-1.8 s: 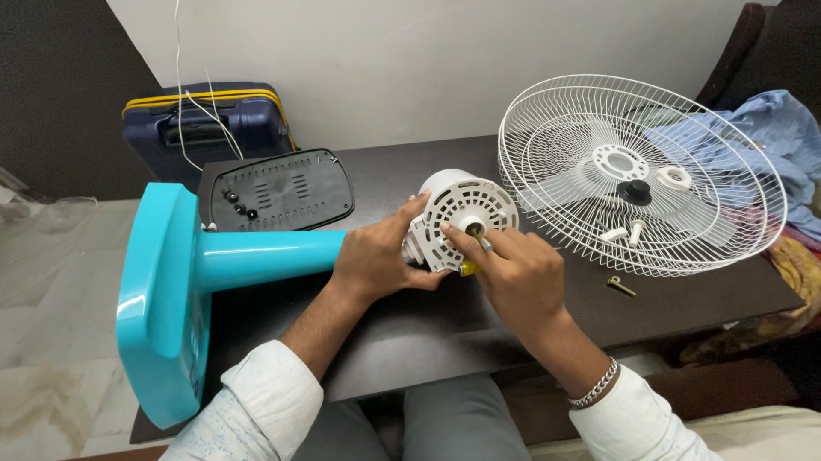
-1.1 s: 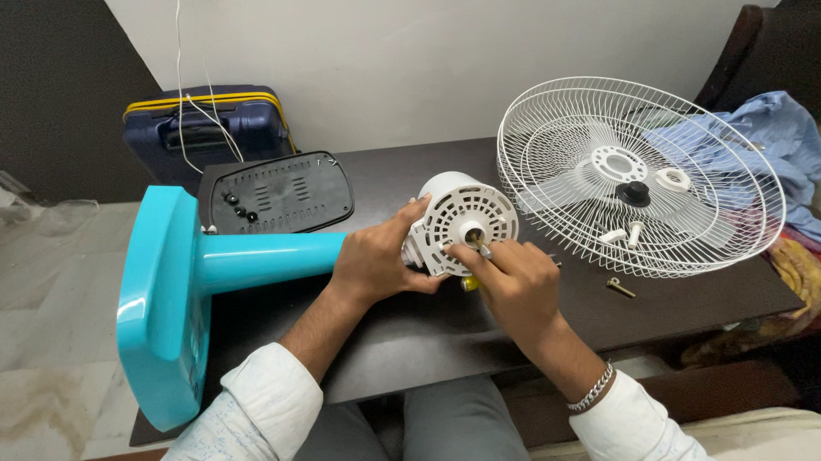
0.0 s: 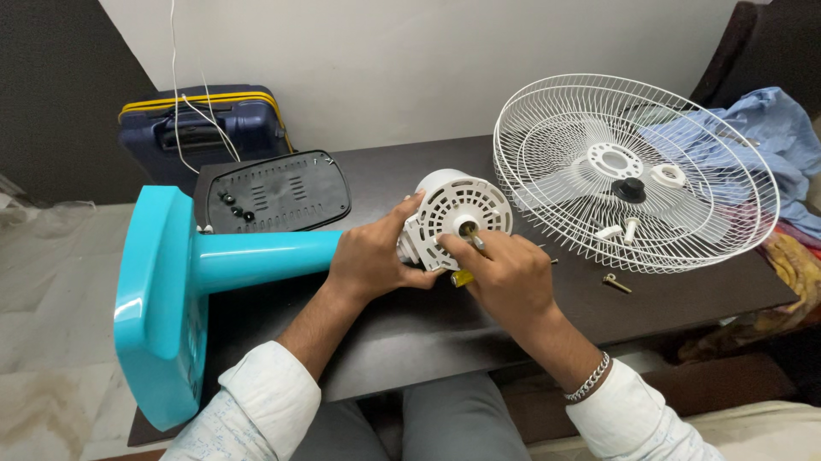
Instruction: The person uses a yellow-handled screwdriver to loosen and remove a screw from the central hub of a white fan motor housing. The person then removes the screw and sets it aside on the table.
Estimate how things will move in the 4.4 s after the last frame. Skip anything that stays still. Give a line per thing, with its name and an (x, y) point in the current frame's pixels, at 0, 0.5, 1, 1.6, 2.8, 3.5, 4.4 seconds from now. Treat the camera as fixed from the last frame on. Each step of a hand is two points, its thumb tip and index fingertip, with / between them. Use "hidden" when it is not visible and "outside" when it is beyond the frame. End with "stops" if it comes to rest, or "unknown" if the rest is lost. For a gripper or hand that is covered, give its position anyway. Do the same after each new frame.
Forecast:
yellow-handled screwdriver: (462, 277) (564, 289) (560, 274) (646, 273) (510, 247) (503, 236) (483, 229)
right hand: (446, 258)/(444, 235) (539, 263)/(544, 252) (551, 285)/(559, 264) (622, 246)/(620, 246) (485, 239)/(500, 234) (469, 242)/(508, 212) (464, 234)/(479, 190)

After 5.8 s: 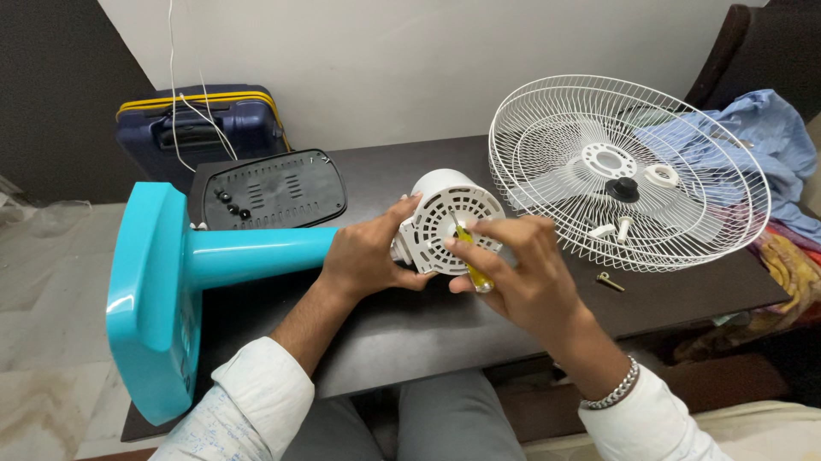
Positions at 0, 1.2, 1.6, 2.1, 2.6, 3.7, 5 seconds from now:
yellow-handled screwdriver: (472, 260) (469, 253) (470, 244) (478, 255) (474, 246) (506, 262) (506, 250)
right hand: (451, 288)/(454, 246) (450, 292)/(462, 278) (468, 286)/(475, 275) (467, 279)/(481, 256) (462, 287)/(482, 261) (500, 290)/(542, 268) (502, 278)/(536, 251)

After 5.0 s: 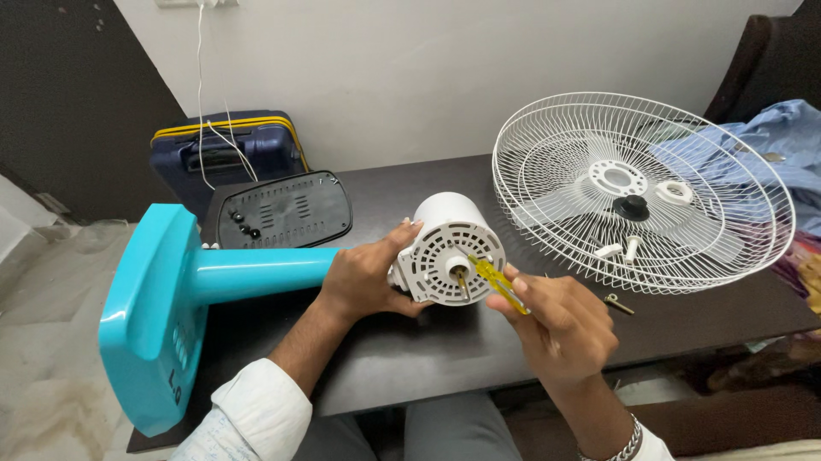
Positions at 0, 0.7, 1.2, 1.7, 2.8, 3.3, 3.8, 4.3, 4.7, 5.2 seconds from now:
yellow-handled screwdriver: (490, 275) (480, 275) (467, 266) (469, 264) (464, 267) (476, 270) (469, 269) (483, 277) (480, 272) (477, 286)
right hand: (488, 303)/(518, 277) (478, 302)/(503, 277) (471, 294)/(478, 267) (458, 298)/(475, 268) (469, 300)/(479, 287) (462, 295)/(482, 261) (477, 289)/(481, 276) (466, 287)/(503, 262) (473, 283)/(490, 251) (464, 292)/(480, 259)

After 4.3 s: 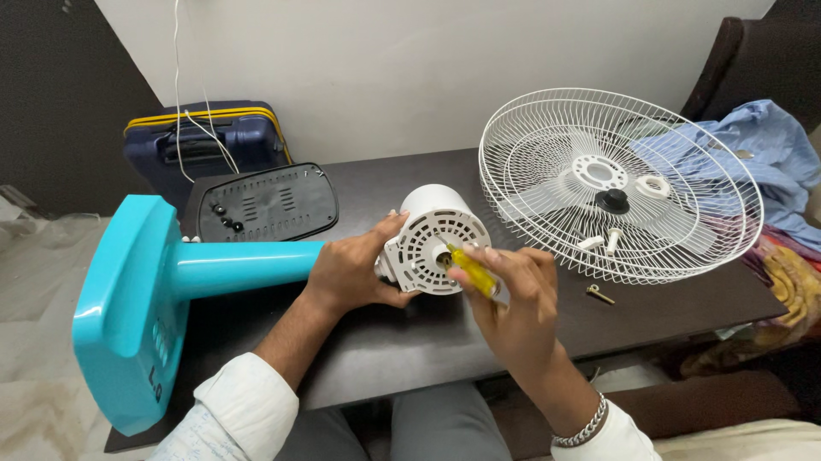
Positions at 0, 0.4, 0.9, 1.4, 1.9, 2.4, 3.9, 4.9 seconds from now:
yellow-handled screwdriver: (468, 266) (465, 261) (462, 275) (461, 261) (453, 270) (458, 270) (450, 260) (453, 271)
right hand: (452, 277)/(488, 251) (458, 272)/(475, 240) (449, 282)/(465, 248) (440, 278)/(459, 238) (448, 281)/(452, 241) (442, 284)/(454, 248) (443, 293)/(451, 256) (435, 313)/(445, 296)

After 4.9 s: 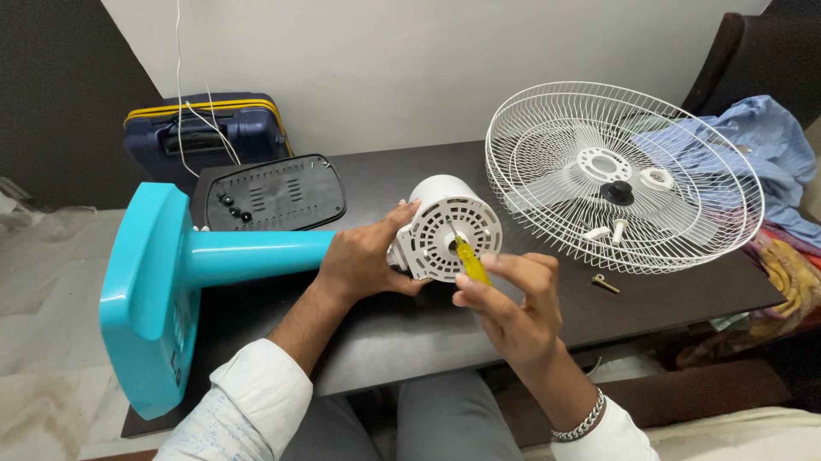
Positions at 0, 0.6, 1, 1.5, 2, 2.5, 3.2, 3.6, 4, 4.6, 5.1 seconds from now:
yellow-handled screwdriver: (468, 259) (474, 249) (472, 242) (475, 252) (493, 242) (486, 249) (483, 259) (475, 266) (515, 254) (516, 245) (501, 246)
right hand: (450, 301)/(461, 283) (493, 269)/(494, 252) (472, 275)/(487, 249) (475, 274)/(498, 264) (496, 246)/(503, 229) (498, 257)/(503, 248) (489, 277)/(477, 247) (493, 287)/(493, 256) (537, 253)/(530, 280) (516, 255)/(518, 229) (499, 260)/(506, 232)

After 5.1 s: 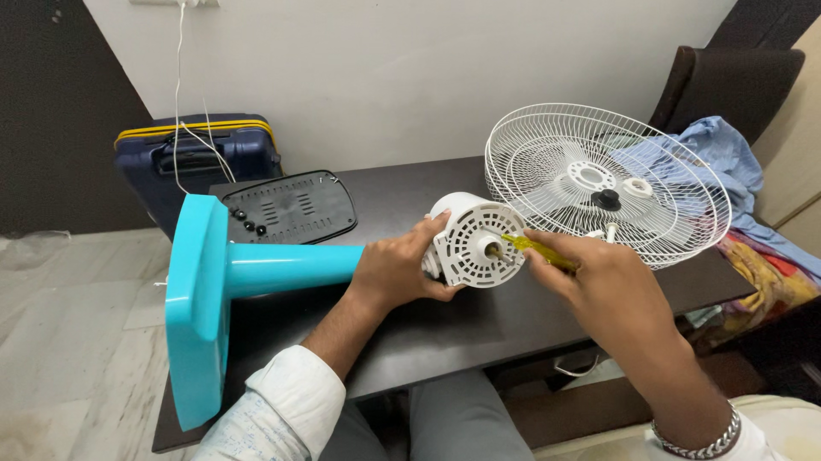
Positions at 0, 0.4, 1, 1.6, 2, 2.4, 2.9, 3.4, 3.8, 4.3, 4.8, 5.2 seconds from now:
yellow-handled screwdriver: (529, 247) (518, 246) (528, 242) (525, 243) (542, 229) (545, 240) (535, 233) (535, 245) (532, 245) (528, 242) stops
right hand: (529, 259)/(530, 234) (536, 249)/(531, 238) (526, 252)/(522, 230) (523, 252)/(515, 232) (532, 239)/(535, 221) (538, 245)/(534, 219) (531, 244)/(527, 217) (532, 260)/(527, 230) (527, 257)/(524, 230) (522, 253)/(522, 226) (523, 256)/(524, 231) (521, 246)/(521, 232)

